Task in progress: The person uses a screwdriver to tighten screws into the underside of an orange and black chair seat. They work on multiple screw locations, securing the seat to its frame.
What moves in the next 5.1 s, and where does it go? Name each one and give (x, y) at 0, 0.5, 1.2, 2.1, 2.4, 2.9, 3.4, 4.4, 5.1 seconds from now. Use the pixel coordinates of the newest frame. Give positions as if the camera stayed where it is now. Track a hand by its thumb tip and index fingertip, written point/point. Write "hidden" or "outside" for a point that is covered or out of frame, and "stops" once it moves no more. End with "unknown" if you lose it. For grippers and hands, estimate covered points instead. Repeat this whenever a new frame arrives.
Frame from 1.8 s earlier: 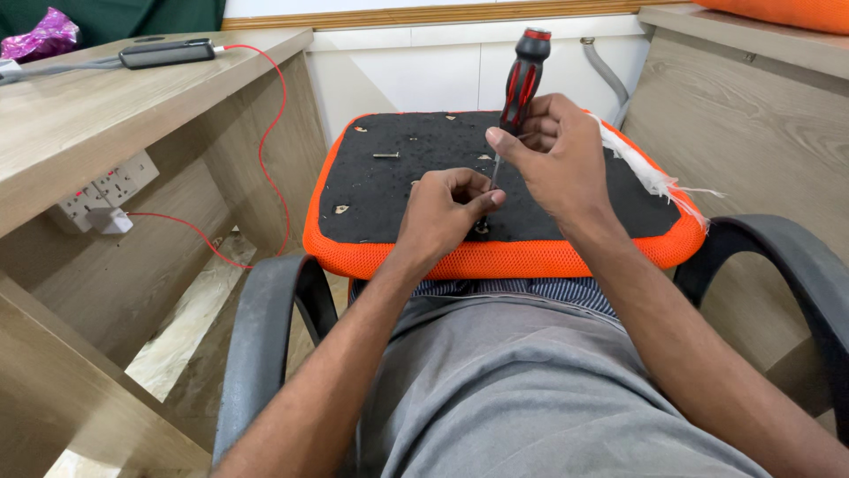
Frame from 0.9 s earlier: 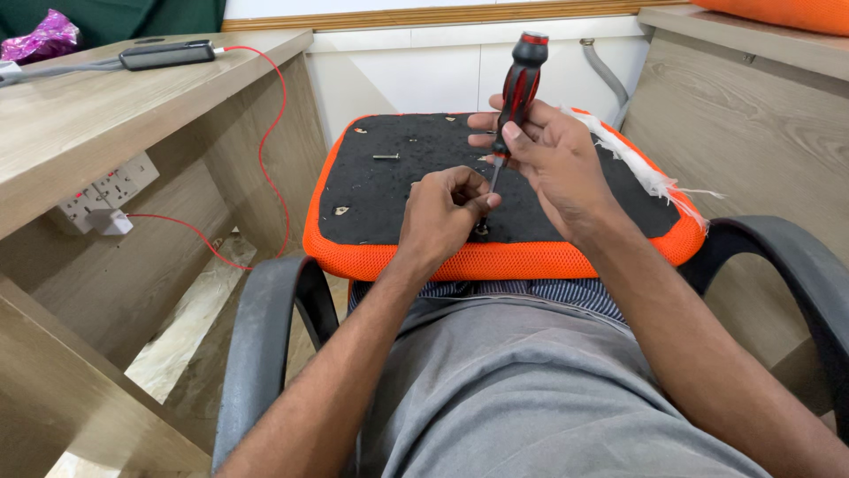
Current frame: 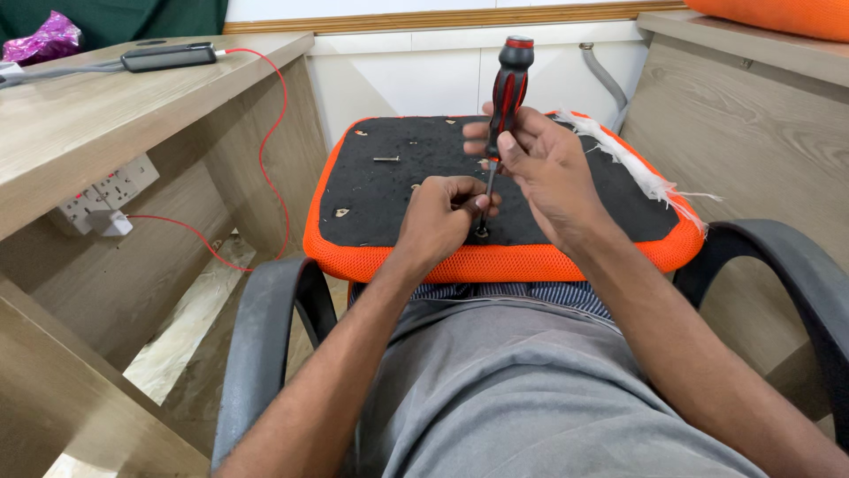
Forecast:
red and black screwdriver: (503, 117) (494, 119) (515, 118) (511, 123) (518, 122) (520, 125) (512, 122) (516, 123) (512, 117)
left hand: (485, 195)/(498, 194) (491, 196)/(505, 200) (494, 198)/(505, 204) (491, 197)/(501, 199) (494, 199)/(498, 205) (504, 205)/(492, 201) (497, 202)/(494, 200) stops
right hand: (500, 139)/(489, 115) (493, 140)/(474, 128) (511, 131)/(490, 108) (489, 151)/(508, 136) (505, 135)/(493, 116) (509, 148)/(489, 121) (506, 140)/(487, 122) (507, 141)/(494, 113) (499, 140)/(486, 120)

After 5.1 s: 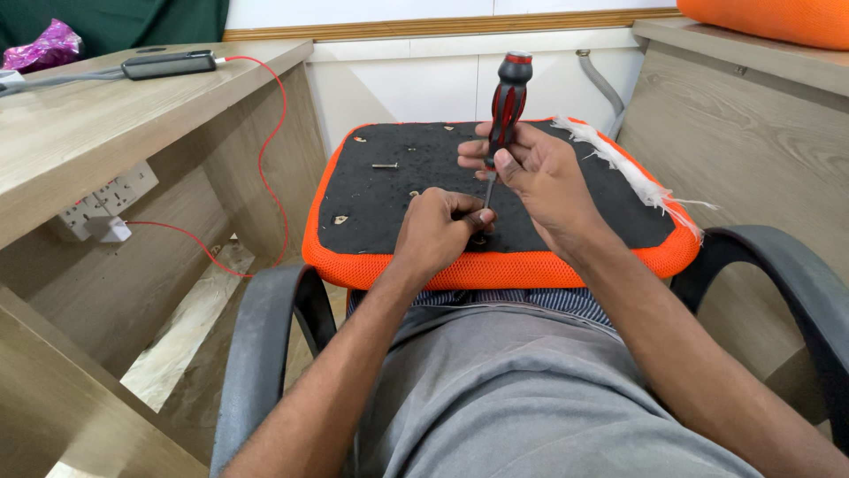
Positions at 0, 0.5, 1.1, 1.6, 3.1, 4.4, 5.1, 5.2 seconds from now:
red and black screwdriver: (503, 127) (505, 129) (555, 104) (577, 184) (635, 167) (621, 134) (607, 153) (604, 155)
orange and black chair seat: (499, 199) (499, 199) (499, 199) (499, 199) (497, 203) (506, 189) (526, 180) (523, 182)
dark metal screw: (479, 235) (480, 236) hidden hidden (348, 199) (384, 215) hidden hidden
left hand: (489, 212)/(489, 213) (489, 213)/(489, 213) (474, 202)/(459, 193) (454, 215)/(450, 209) (343, 208)/(337, 204) (376, 224)/(368, 225) (454, 212)/(450, 226) (409, 180)/(410, 199)
right hand: (491, 150)/(478, 130) (490, 150)/(485, 132) (535, 122)/(542, 103) (572, 200)/(556, 180) (638, 197)/(654, 207) (618, 150)/(634, 152) (605, 172)/(624, 161) (601, 172)/(621, 162)

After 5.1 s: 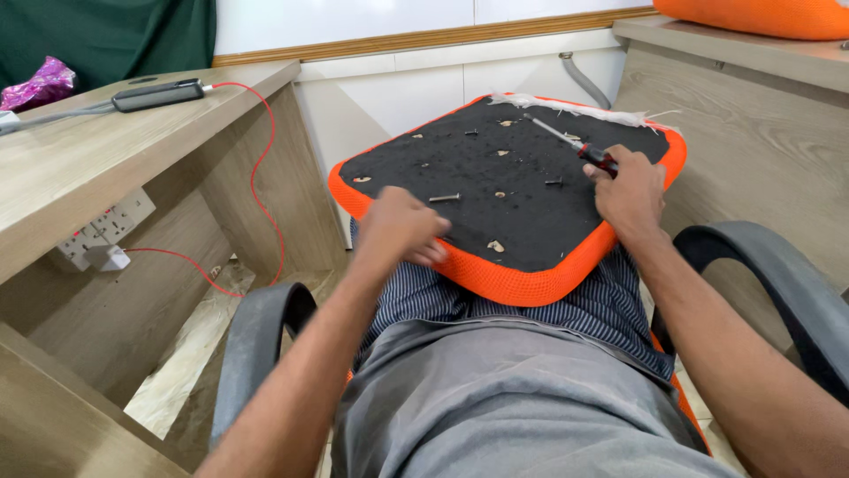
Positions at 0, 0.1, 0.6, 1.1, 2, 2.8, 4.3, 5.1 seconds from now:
red and black screwdriver: (588, 153) (584, 154) (580, 155) (592, 149) (476, 180) (462, 202) (519, 166) (593, 179)
orange and black chair seat: (507, 186) (504, 188) (504, 193) (495, 205) (495, 208) stops
dark metal screw: hidden hidden hidden (351, 207) (363, 189) (372, 192) (399, 196) hidden
left hand: (439, 221)/(436, 236) (393, 193)/(396, 211) (354, 180)/(361, 188) (356, 211)/(361, 220) (355, 182)/(355, 186) (363, 185)/(361, 192) (426, 188)/(423, 191) (502, 253)/(511, 252)
right hand: (587, 171)/(605, 160) (583, 172)/(602, 161) (582, 174)/(598, 161) (595, 168)/(610, 158) (485, 202)/(485, 184) (471, 221)/(468, 201) (538, 145)/(554, 121) (628, 133)/(624, 132)

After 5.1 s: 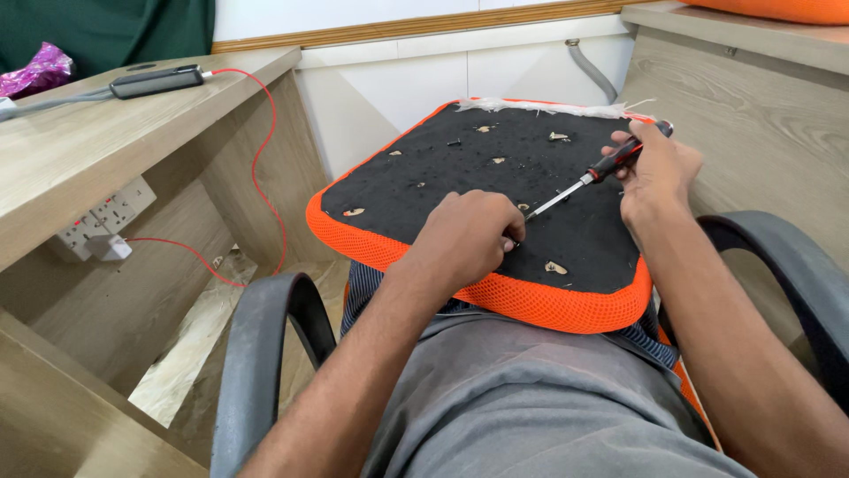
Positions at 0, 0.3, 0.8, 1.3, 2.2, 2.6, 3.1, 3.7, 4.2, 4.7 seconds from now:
red and black screwdriver: (600, 170) (593, 174) (590, 174) (588, 174) (585, 174) (591, 168) (643, 110) (621, 114) (614, 114) (593, 120)
dark metal screw: hidden hidden (548, 221) (555, 244) (557, 248) (555, 247) (553, 246) (555, 243) (554, 258) (555, 256)
left hand: (507, 243)/(516, 242) (503, 241)/(506, 247) (543, 231)/(548, 219) (560, 254)/(550, 248) (566, 262)/(554, 252) (565, 259)/(559, 248) (562, 257)/(558, 236) (574, 248)/(559, 232) (575, 234)/(560, 226) (567, 214)/(562, 214)
right hand: (636, 123)/(633, 123) (624, 130)/(627, 133) (618, 131)/(620, 133) (614, 133)/(618, 133) (610, 134)/(612, 134) (627, 118)/(623, 121) (689, 17)/(684, 14) (644, 13)/(636, 4) (617, 15)/(636, 23) (658, 55)/(564, 55)

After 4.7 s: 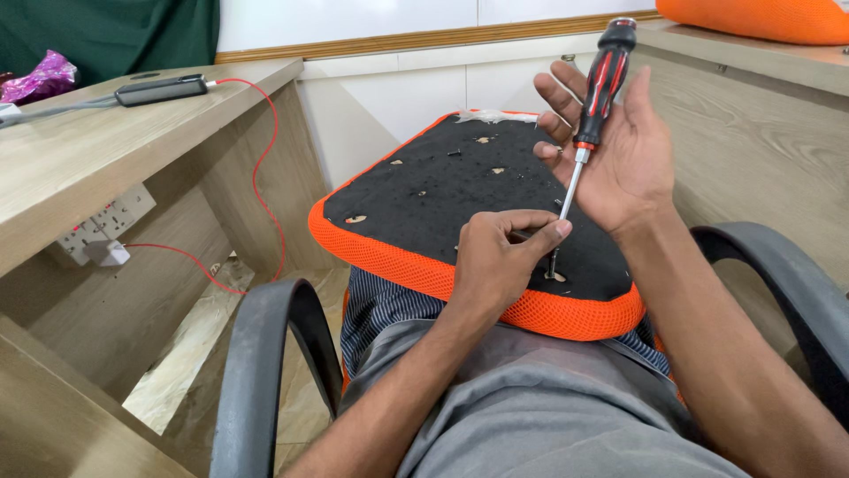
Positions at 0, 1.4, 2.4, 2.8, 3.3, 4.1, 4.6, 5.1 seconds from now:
red and black screwdriver: (589, 133) (539, 135) (502, 115) stops
dark metal screw: (552, 266) (511, 259) (488, 249) stops
left hand: (563, 224)/(559, 224) (513, 234)/(499, 240) (469, 181)/(481, 181) (500, 195)/(496, 202) (498, 203)/(501, 201) (495, 205)/(503, 203) (499, 206)/(504, 205) (503, 206)/(498, 208)
right hand: (651, 72)/(561, 70) (563, 120)/(539, 121) (489, 128)/(496, 114) (483, 130)/(497, 114) (507, 120)/(483, 112) (503, 123)/(485, 113) (516, 119)/(486, 110) (496, 129)/(495, 116)

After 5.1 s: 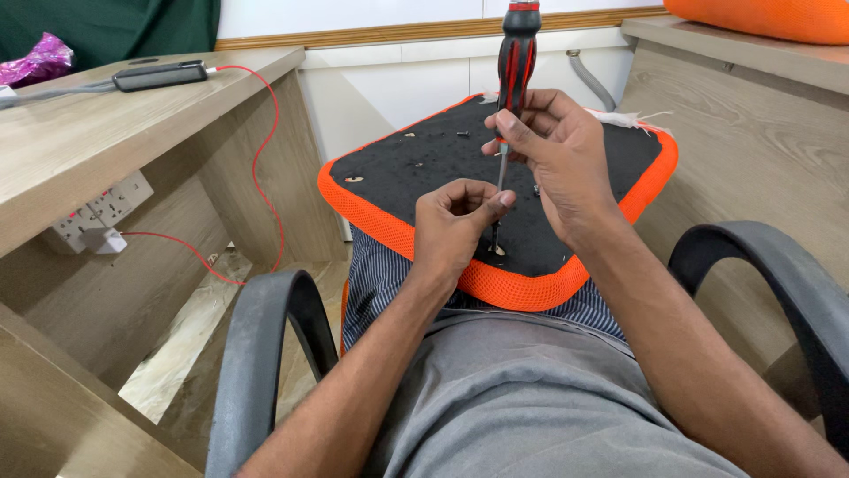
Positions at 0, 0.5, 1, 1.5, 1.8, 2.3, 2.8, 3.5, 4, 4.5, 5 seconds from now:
right hand: (504, 116)/(504, 104) (515, 116)/(510, 105) (531, 101)/(491, 100) (503, 113)/(495, 100) (510, 113)/(495, 96) (525, 107)/(487, 103) (494, 124)/(493, 109) (503, 119)/(492, 104) (503, 126)/(502, 107) (513, 116)/(499, 105) (518, 113)/(491, 102)

